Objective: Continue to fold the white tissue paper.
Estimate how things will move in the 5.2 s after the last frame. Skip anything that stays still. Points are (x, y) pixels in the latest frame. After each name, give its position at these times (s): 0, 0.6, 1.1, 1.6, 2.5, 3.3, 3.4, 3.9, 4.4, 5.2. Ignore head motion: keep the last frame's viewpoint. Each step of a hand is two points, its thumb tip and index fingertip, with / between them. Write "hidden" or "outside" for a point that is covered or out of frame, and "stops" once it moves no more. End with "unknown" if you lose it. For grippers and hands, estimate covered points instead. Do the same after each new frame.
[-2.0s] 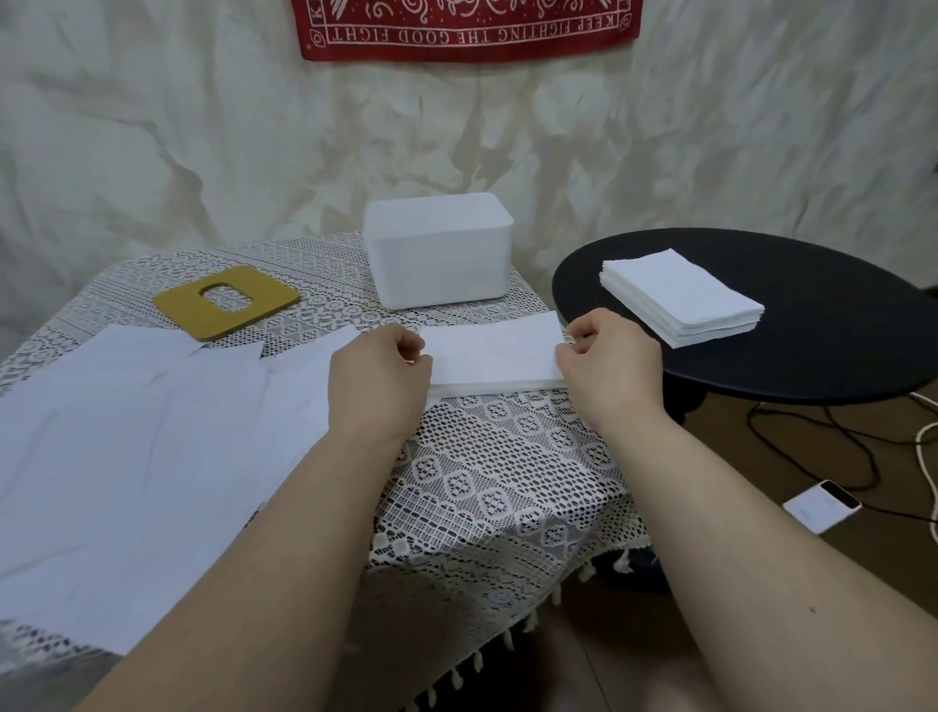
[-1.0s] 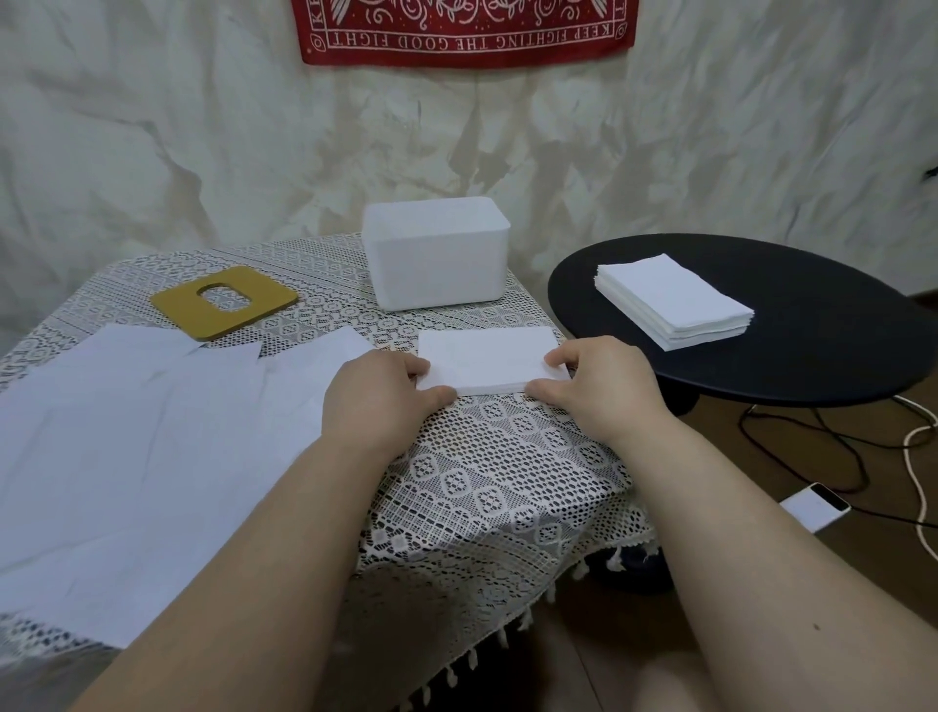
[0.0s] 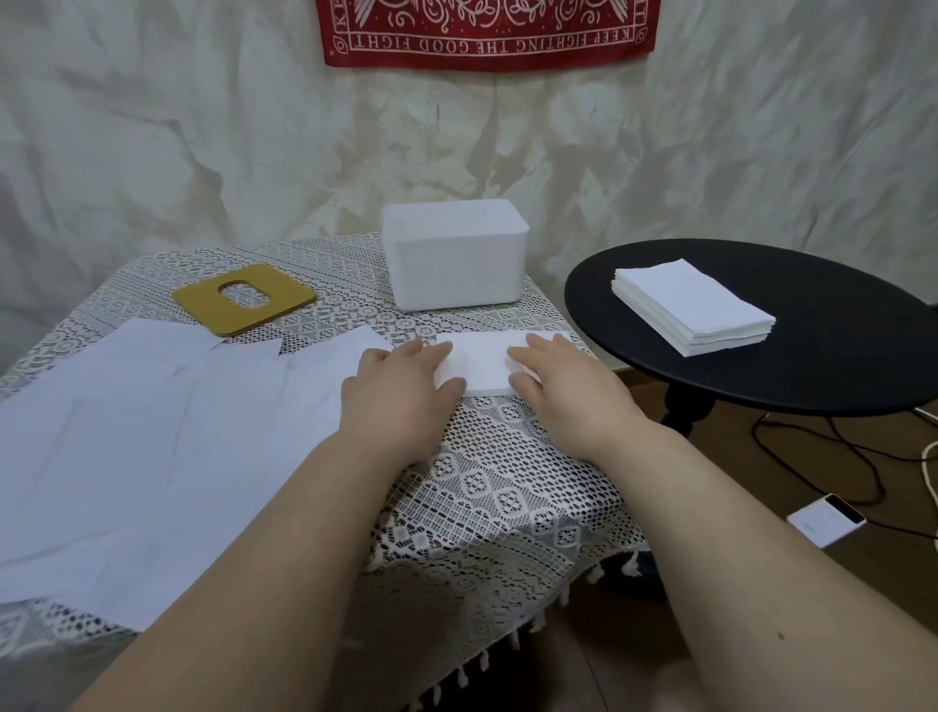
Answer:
white tissue sheet: (234, 420) (277, 450) (245, 468) (308, 421) (327, 370) (356, 429) (353, 425) (298, 407) (416, 309) (512, 358)
left hand: (459, 369)/(447, 333) (301, 421)/(289, 376) (243, 407)/(245, 378) (240, 407)/(243, 373) (324, 400)/(278, 340) (364, 410)/(359, 411) (358, 402)/(355, 410) (316, 360)/(321, 358) (376, 318)/(387, 308) (469, 387)/(447, 344)
right hand: (517, 369)/(512, 358) (337, 434)/(337, 377) (298, 451)/(300, 398) (367, 361)/(370, 328) (370, 296)/(399, 279) (396, 393)/(378, 389) (386, 395)/(370, 384) (354, 372)/(349, 367) (484, 306)/(472, 292) (549, 385)/(569, 338)

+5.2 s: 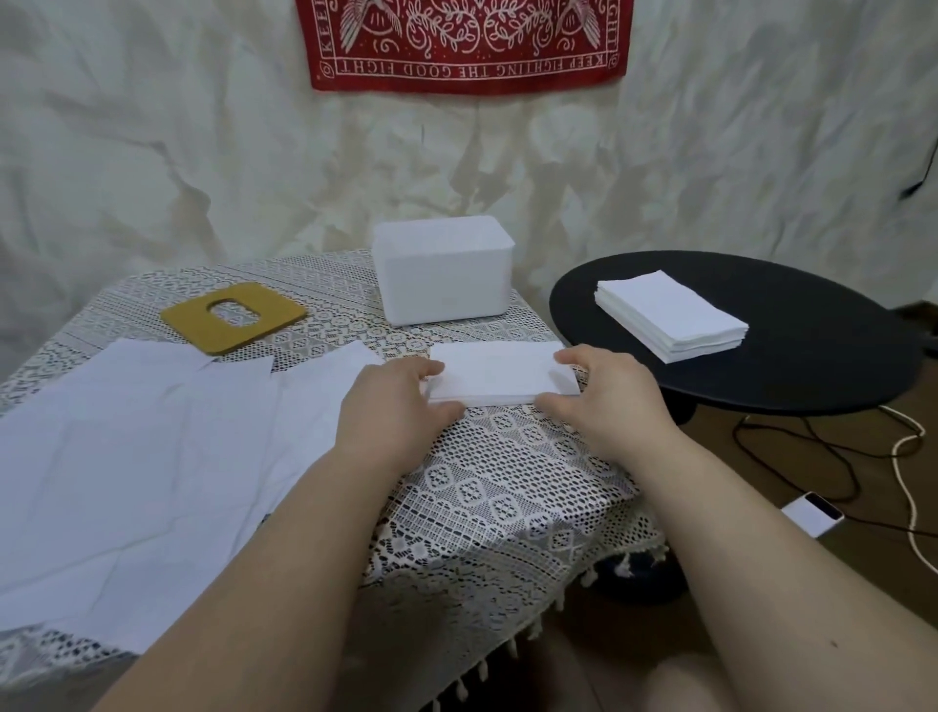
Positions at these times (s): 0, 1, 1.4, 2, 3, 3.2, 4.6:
left hand: (459, 398)/(437, 357) (448, 393)/(435, 389) (442, 394)/(435, 390) (438, 381)/(437, 372) (446, 393)/(454, 378) (429, 397)/(427, 347) (232, 433)/(212, 384)
right hand: (537, 394)/(555, 348) (527, 389)/(545, 358) (522, 395)/(518, 378) (528, 396)/(549, 355) (487, 406)/(495, 360) (455, 389)/(464, 338) (333, 387)/(325, 372)

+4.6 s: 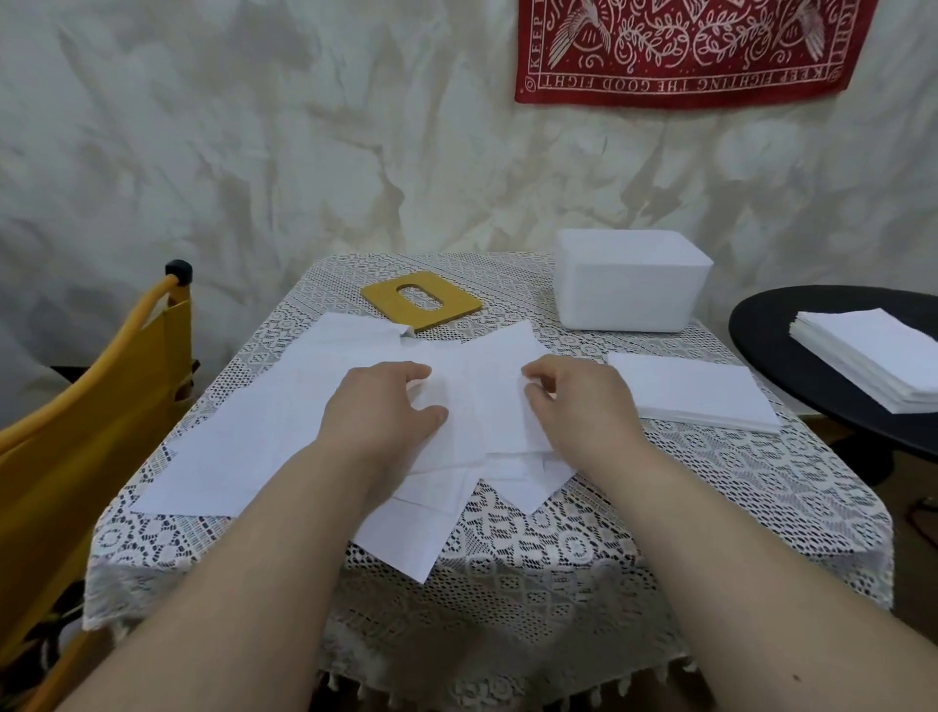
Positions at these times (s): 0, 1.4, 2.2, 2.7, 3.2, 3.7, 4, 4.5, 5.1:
white tissue sheet: (349, 339) (368, 339) (385, 337) (375, 338) (459, 298) (706, 329) (707, 358) (691, 381) (695, 382)
left hand: (440, 402)/(423, 356) (331, 341)/(335, 320) (364, 323)/(372, 300) (353, 333)/(360, 312) (413, 261)/(418, 275) (630, 288)/(633, 288) (632, 365)/(635, 360) (618, 393)/(617, 385) (644, 396)/(610, 379)
right hand: (534, 376)/(522, 362) (404, 327)/(410, 312) (409, 333)/(412, 318) (390, 320)/(387, 325) (526, 266)/(520, 267) (809, 295)/(794, 299) (783, 385)/(773, 388) (760, 416)/(751, 414) (728, 417)/(765, 420)

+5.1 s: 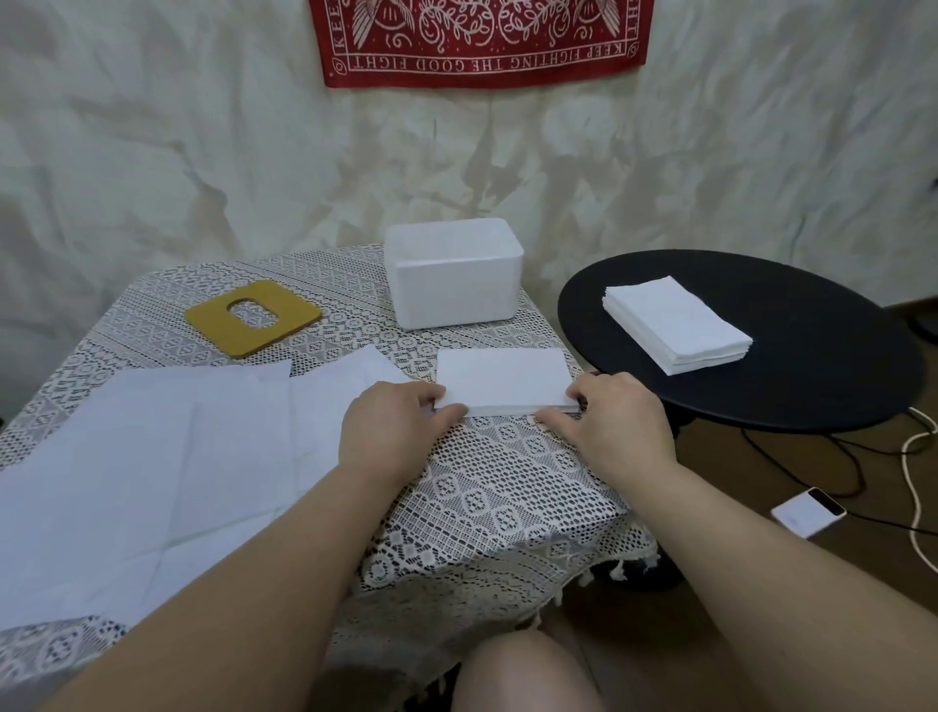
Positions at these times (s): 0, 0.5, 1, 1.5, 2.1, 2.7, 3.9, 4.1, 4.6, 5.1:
white tissue sheet: (237, 452) (237, 452) (237, 452) (237, 463) (277, 452) (254, 472) (227, 449) (245, 444) (306, 392) (422, 374)
left hand: (462, 397)/(438, 381) (451, 393)/(460, 383) (376, 421)/(376, 365) (190, 502)/(180, 453) (184, 456)/(196, 420) (192, 407)/(212, 382) (205, 377)/(210, 350) (230, 373)/(247, 330) (232, 329)/(236, 331) (342, 326)/(341, 331)
right hand: (536, 404)/(571, 399) (535, 402)/(537, 399) (440, 426)/(453, 377) (255, 513)/(264, 442) (381, 389)/(365, 345) (272, 468)/(301, 430) (233, 399)/(240, 404) (242, 394)/(253, 408) (360, 362)/(359, 362) (489, 330)/(492, 341)

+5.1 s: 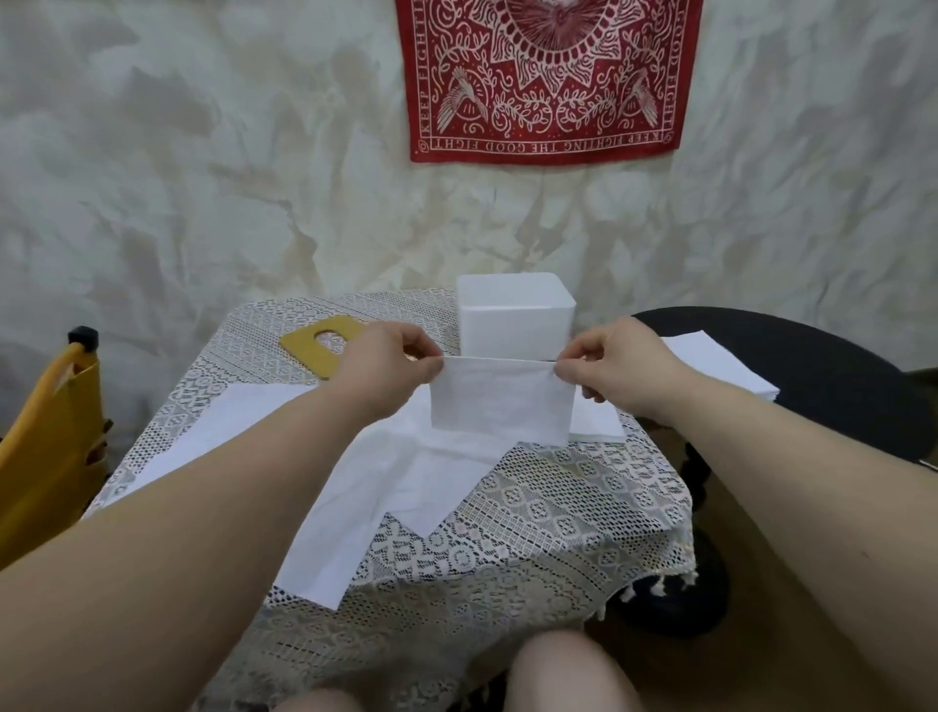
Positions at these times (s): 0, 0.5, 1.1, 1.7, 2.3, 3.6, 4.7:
white tissue sheet: (501, 399) (572, 389) (570, 401) stops
white tissue sheet: hidden hidden (348, 435) (348, 435) (348, 435) (348, 435) (367, 472)
left hand: (437, 358)/(438, 362) (506, 401)/(512, 398) (498, 426)/(504, 425) (527, 428)/(500, 404) (528, 426)/(499, 415) (514, 418)/(523, 391) (337, 479)/(338, 448)
right hand: (557, 367)/(560, 376) (612, 394)/(606, 387) (615, 423)/(608, 418) (595, 429)/(614, 409) (594, 425)/(612, 430) (550, 437)/(567, 393) (406, 471)/(422, 484)

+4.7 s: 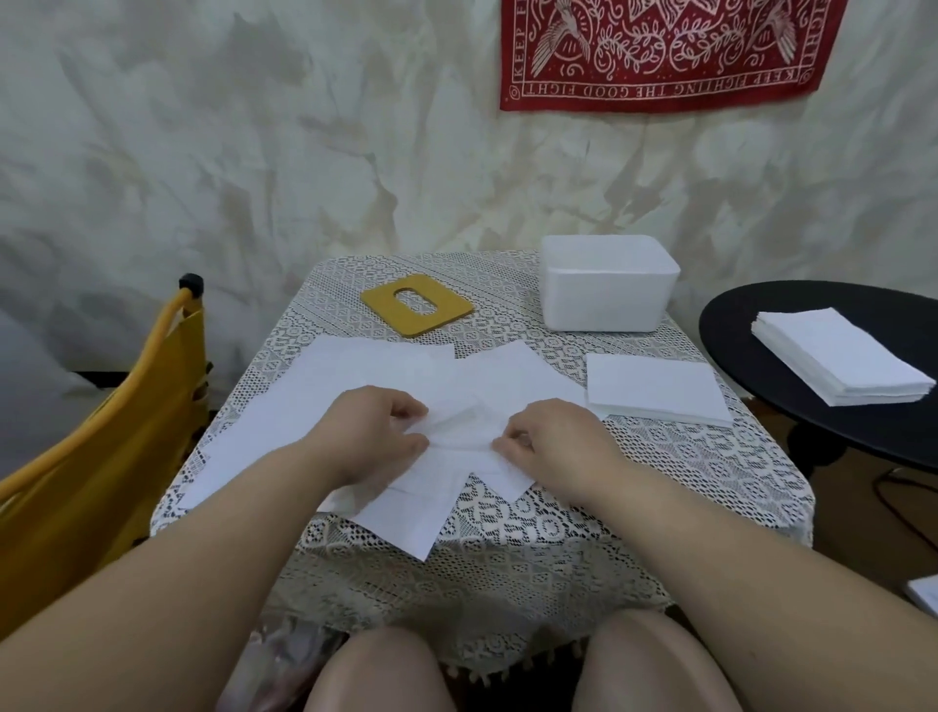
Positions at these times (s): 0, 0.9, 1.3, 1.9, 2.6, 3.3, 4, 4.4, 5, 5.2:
stack of folded white tissues: (657, 389) (657, 389) (657, 389) (657, 389) (657, 389) (657, 389) (678, 374) (672, 345) (645, 398) (650, 403)
white tissue sheet: (457, 430) (468, 349) (526, 382) (588, 377) (669, 347) (662, 381) hidden hidden hidden hidden
left hand: (426, 434)/(425, 404) (418, 284)/(458, 255) (490, 295)/(523, 294) (532, 328)/(529, 330) (597, 373)/(603, 371) (615, 403)/(601, 392) (613, 406)/(603, 378) (628, 322)/(565, 312) (601, 370)/(597, 343) (590, 375)/(594, 346)
right hand: (494, 434)/(508, 449) (532, 293)/(524, 273) (534, 335)/(539, 345) (653, 345)/(642, 349) (729, 382)/(721, 385) (716, 410)/(713, 410) (657, 393)/(665, 401) (653, 366)/(656, 378) (621, 383)/(628, 329) (630, 381)/(617, 351)

